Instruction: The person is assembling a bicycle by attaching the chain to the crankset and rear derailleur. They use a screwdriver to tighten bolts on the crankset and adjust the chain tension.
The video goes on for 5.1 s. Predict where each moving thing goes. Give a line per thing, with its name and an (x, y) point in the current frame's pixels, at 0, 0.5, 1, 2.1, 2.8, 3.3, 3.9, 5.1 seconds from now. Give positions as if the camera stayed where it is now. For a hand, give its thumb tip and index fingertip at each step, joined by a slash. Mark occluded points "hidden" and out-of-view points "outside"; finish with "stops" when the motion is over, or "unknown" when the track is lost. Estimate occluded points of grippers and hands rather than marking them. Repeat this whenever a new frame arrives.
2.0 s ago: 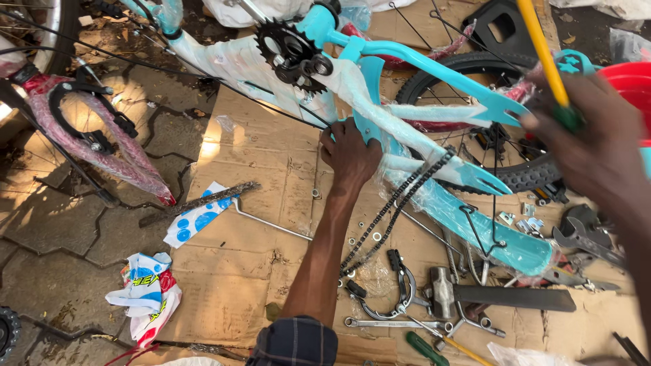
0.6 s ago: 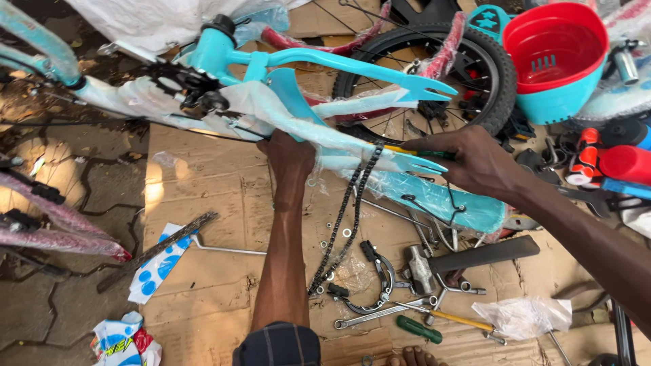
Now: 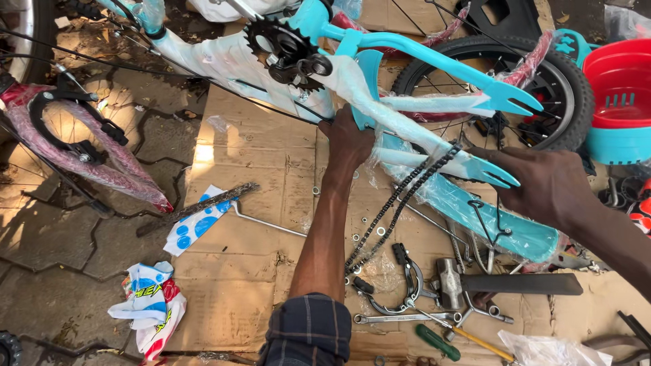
yellow screwdriver with green handle: (469, 154) (471, 154) hidden (478, 151) (458, 151) (434, 137) (443, 135) (453, 145)
turquoise bicycle frame: (348, 79) (349, 82) (350, 76) (367, 104) (344, 92) (336, 95) (346, 86) (344, 91)
right hand: (508, 185)/(477, 148) (482, 167)/(468, 144) (491, 177)/(483, 146) (493, 143)/(482, 156) (485, 151)/(482, 148) (483, 164)/(463, 139) (491, 161)/(473, 133) (491, 146)/(483, 148)

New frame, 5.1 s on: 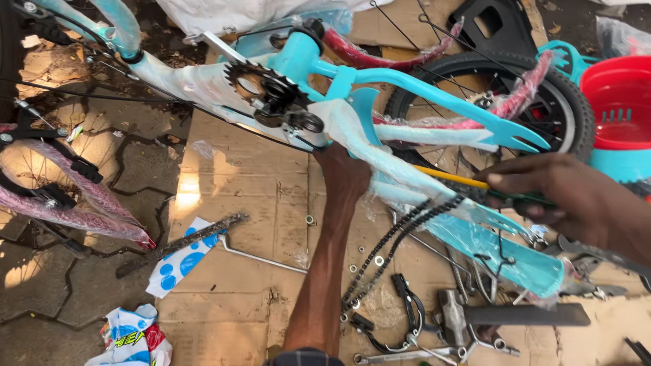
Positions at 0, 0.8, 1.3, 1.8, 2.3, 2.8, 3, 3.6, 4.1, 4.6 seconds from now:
yellow screwdriver with green handle: (458, 179) (465, 105) (502, 90) (470, 148) (452, 167) (442, 166) (440, 163) (441, 164) (434, 162) (443, 164)
turquoise bicycle frame: (340, 120) (316, 131) (336, 109) (319, 109) (321, 112) (324, 117) (320, 112) (321, 113) (320, 111) (322, 116)
left hand: (371, 154)/(350, 128) (368, 161)/(354, 137) (352, 155)/(337, 140) (362, 119)/(337, 89) (368, 118)/(348, 94) (369, 119)/(345, 95) (367, 125)/(347, 100) (367, 123)/(350, 101) (357, 127)/(346, 101) (359, 133)/(350, 107)
right hand: (500, 183)/(490, 183) (490, 166)/(508, 137) (507, 164)/(517, 146) (521, 208)/(525, 164) (508, 229)/(505, 187) (501, 229)/(493, 186) (499, 229)/(492, 189) (492, 223)/(486, 185) (490, 204)/(478, 183) (501, 215)/(493, 188)

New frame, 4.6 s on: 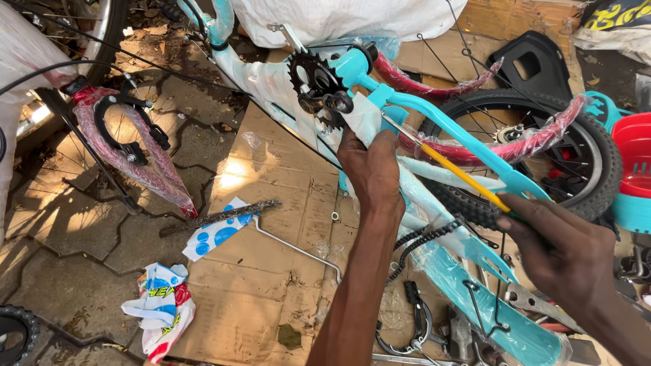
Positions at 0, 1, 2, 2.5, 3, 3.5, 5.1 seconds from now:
yellow screwdriver with green handle: (463, 176) (462, 183) (473, 183) (610, 266) (607, 266) stops
left hand: (392, 137)/(388, 114) (392, 137)/(390, 127) (391, 136)/(391, 119) (395, 139)/(392, 116) (393, 141)/(393, 136) (396, 137)/(396, 123) (386, 133)/(385, 119)
right hand: (509, 226)/(506, 203) (504, 232)/(494, 216) (527, 214)/(508, 204) (589, 286)/(614, 274) (520, 202)/(510, 209) (541, 185)/(537, 150) unknown

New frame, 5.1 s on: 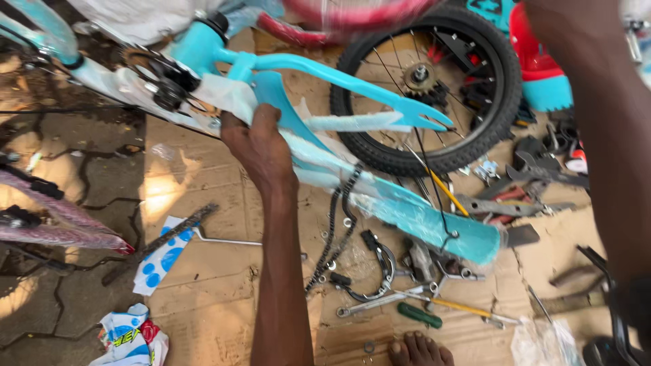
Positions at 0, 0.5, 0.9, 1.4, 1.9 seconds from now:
turquoise bicycle frame: (229, 98) (239, 93) (238, 94) (220, 88) (247, 63)
left hand: (269, 108)/(265, 92) (276, 106)/(274, 99) (272, 107)/(273, 107) (265, 106)/(267, 106) (280, 75)/(267, 76)

